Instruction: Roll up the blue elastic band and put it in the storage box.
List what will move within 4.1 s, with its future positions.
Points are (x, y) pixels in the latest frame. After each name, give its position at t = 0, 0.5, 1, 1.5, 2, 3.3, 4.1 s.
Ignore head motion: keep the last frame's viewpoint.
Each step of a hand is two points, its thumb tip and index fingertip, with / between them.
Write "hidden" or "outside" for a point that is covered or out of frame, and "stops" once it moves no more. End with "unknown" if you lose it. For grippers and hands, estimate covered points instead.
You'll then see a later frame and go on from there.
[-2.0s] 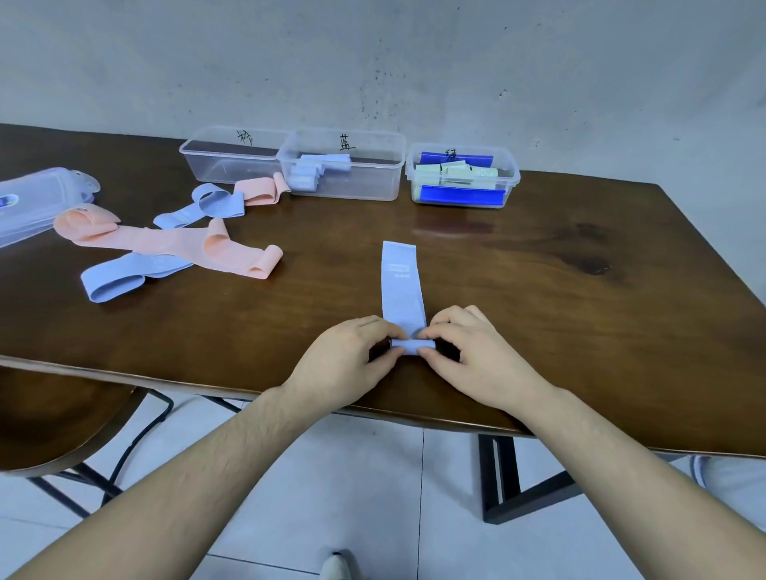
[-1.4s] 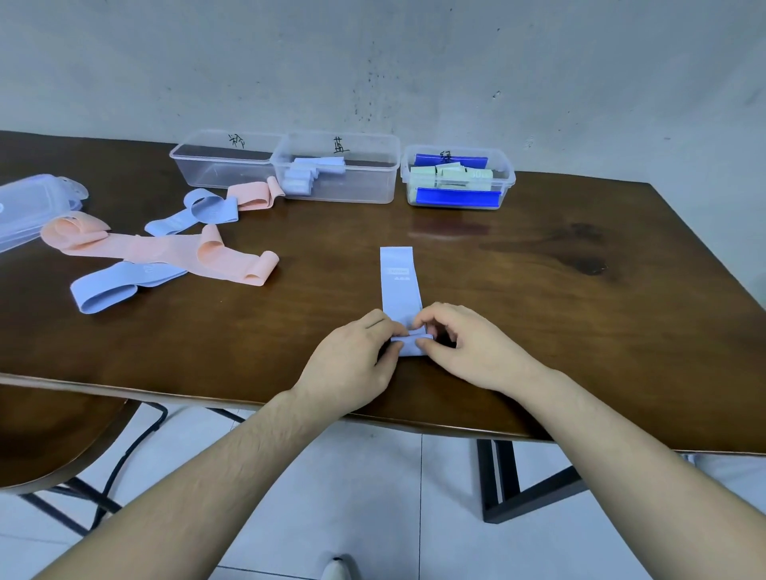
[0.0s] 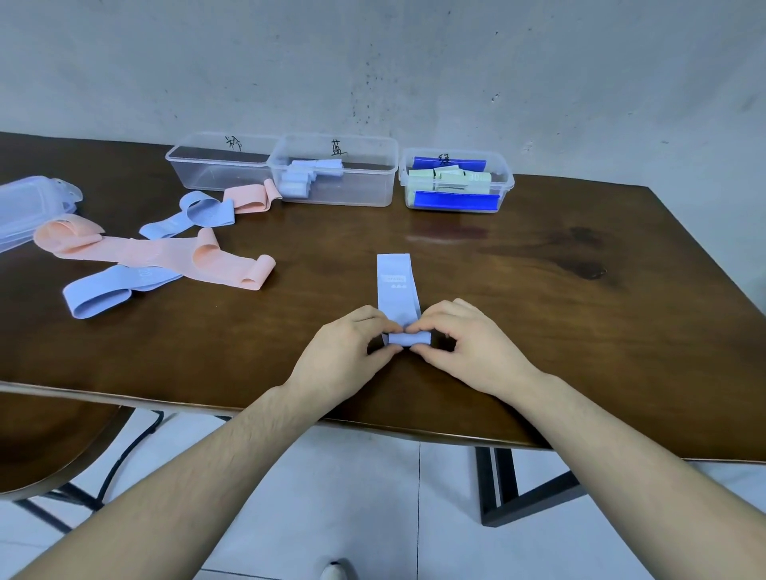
light blue elastic band: (400, 301) (410, 326) (401, 324) (399, 320) (400, 318) (399, 308) (409, 341)
left hand: (399, 346)/(401, 331) (401, 373)/(402, 358) (404, 372)/(398, 356) (397, 355)/(396, 338) (391, 359)/(396, 337) (391, 334)/(393, 311) (400, 360)/(401, 342)
right hand: (416, 348)/(406, 331) (422, 370)/(418, 359) (422, 357)/(411, 346) (420, 359)/(410, 341) (421, 360)/(407, 334) (415, 327)/(405, 308) (424, 363)/(415, 344)

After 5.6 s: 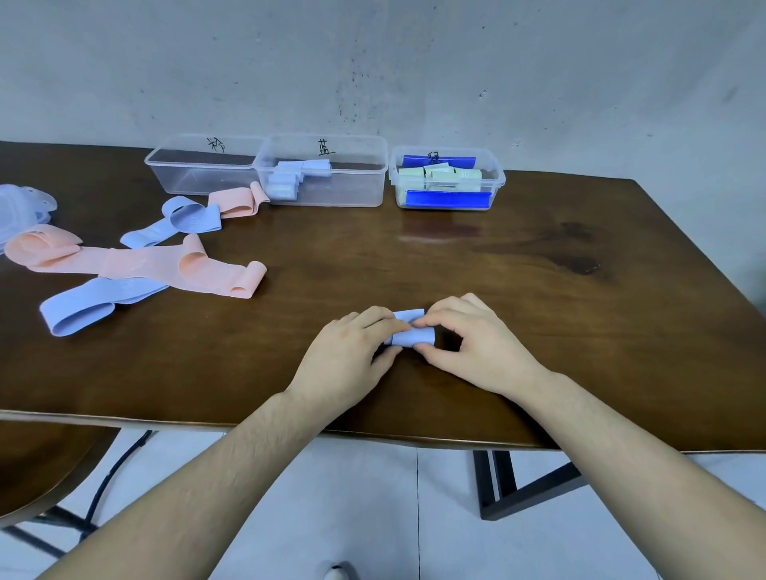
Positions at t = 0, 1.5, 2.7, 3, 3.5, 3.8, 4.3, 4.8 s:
light blue elastic band: (410, 331) (409, 307) (420, 306) (392, 307) (332, 281) (325, 260) (328, 219) (324, 179)
left hand: (396, 346)/(405, 326) (405, 323)/(408, 298) (422, 320)/(432, 288) (391, 313)/(397, 291) (338, 294)/(341, 270) (320, 272)/(325, 243) (324, 222)/(340, 216) (320, 167)/(323, 169)
right hand: (419, 346)/(413, 323) (429, 313)/(415, 292) (412, 288)/(393, 292) (383, 283)/(370, 297) (327, 266)/(329, 276) (335, 269)/(335, 260) (339, 234)/(353, 222) (338, 185)/(325, 165)

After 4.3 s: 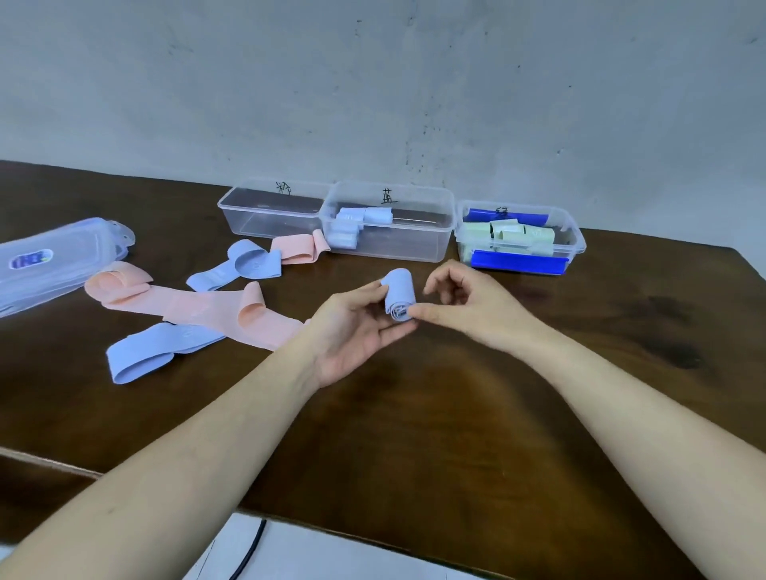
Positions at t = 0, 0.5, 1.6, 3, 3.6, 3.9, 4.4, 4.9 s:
light blue elastic band: (399, 293) (394, 246) (378, 214) (378, 220) (373, 223) stops
left hand: (393, 293)/(409, 285) (391, 230)/(393, 231) (377, 215)/(379, 206) (373, 220)/(378, 210) (371, 191)/(372, 193) (348, 203)/(352, 208) (269, 294)/(270, 290) (249, 266)/(256, 254)
right hand: (409, 310)/(424, 296) (409, 251)/(397, 229) (378, 226)/(385, 216) (378, 233)/(394, 215) (376, 194)/(381, 192) (353, 214)/(357, 220) (290, 279)/(305, 286) (280, 272)/(272, 260)

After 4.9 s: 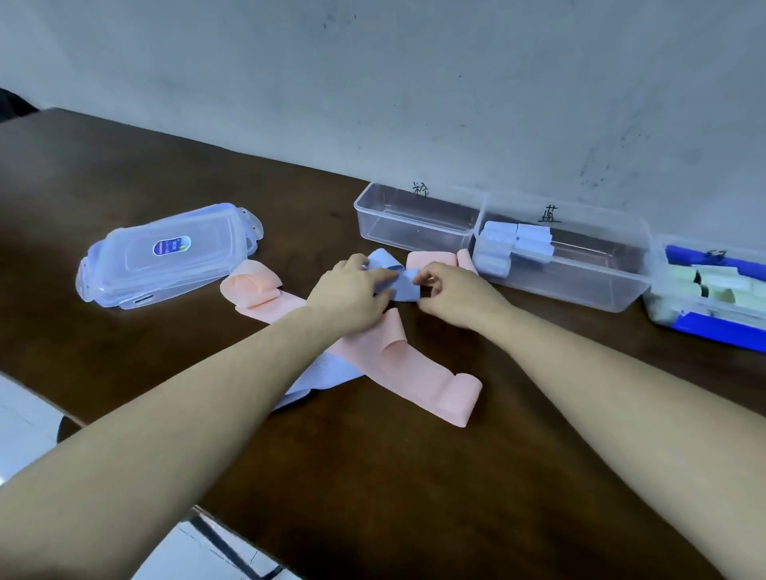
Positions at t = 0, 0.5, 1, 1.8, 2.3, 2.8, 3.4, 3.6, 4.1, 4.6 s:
light blue elastic band: (389, 276) (403, 272) (548, 298) outside outside outside outside outside outside outside
left hand: (389, 286)/(393, 270) (413, 274)/(409, 268) (562, 279)/(542, 295) outside outside (752, 362)/outside (738, 465)/(757, 455) outside outside outside
right hand: (422, 299)/(412, 281) (422, 259)/(415, 260) (568, 247)/(562, 240) outside outside outside/(764, 560) outside outside outside outside

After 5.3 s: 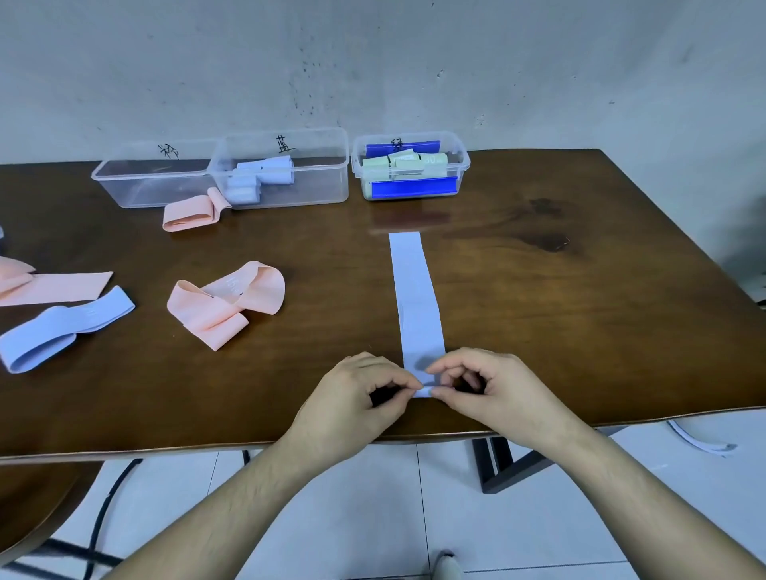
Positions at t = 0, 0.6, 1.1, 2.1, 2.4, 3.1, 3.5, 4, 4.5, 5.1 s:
left hand: (410, 392)/(421, 385) (417, 393)/(424, 389) (421, 394)/(422, 387) (417, 383)/(421, 381) (417, 386)/(417, 374) (413, 377)/(421, 369) (413, 386)/(419, 380) (409, 382)/(418, 374) (411, 383)/(419, 373) (411, 372)/(418, 358)
right hand: (433, 394)/(428, 377) (431, 394)/(429, 396) (432, 396)/(427, 391) (435, 386)/(434, 391) (434, 394)/(429, 378) (435, 386)/(425, 371) (440, 391)/(432, 383) (439, 389)/(429, 368) (437, 384)/(428, 371) (433, 375)/(420, 360)

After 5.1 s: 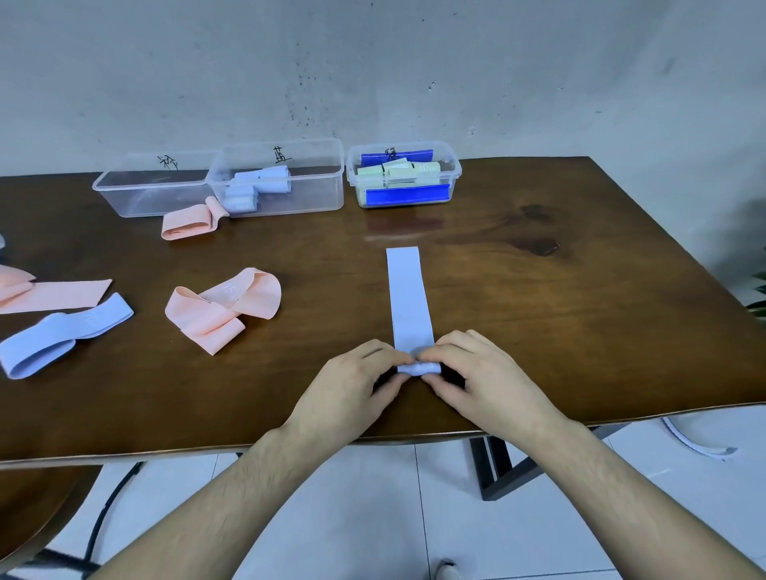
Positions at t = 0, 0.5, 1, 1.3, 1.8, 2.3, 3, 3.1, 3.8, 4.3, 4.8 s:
light blue elastic band: (410, 313) (414, 323) (413, 319) (413, 316) (411, 312) (411, 306) (414, 336) (414, 336) (414, 328) (414, 324) (414, 321)
left hand: (404, 374)/(411, 361) (404, 394)/(409, 375) (407, 379)/(413, 362) (403, 372)/(409, 360) (401, 361)/(408, 348) (400, 351)/(409, 338) (401, 386)/(407, 371) (401, 381)/(407, 367) (399, 375)/(406, 358) (405, 364)/(409, 348) (399, 357)/(405, 341)
right hand: (426, 377)/(413, 362) (430, 388)/(424, 376) (427, 379)/(416, 365) (426, 377)/(415, 356) (425, 366)/(418, 343) (424, 353)/(416, 338) (427, 387)/(419, 372) (427, 389)/(416, 373) (427, 377)/(420, 360) (426, 372)/(417, 350) (424, 364)/(415, 339)

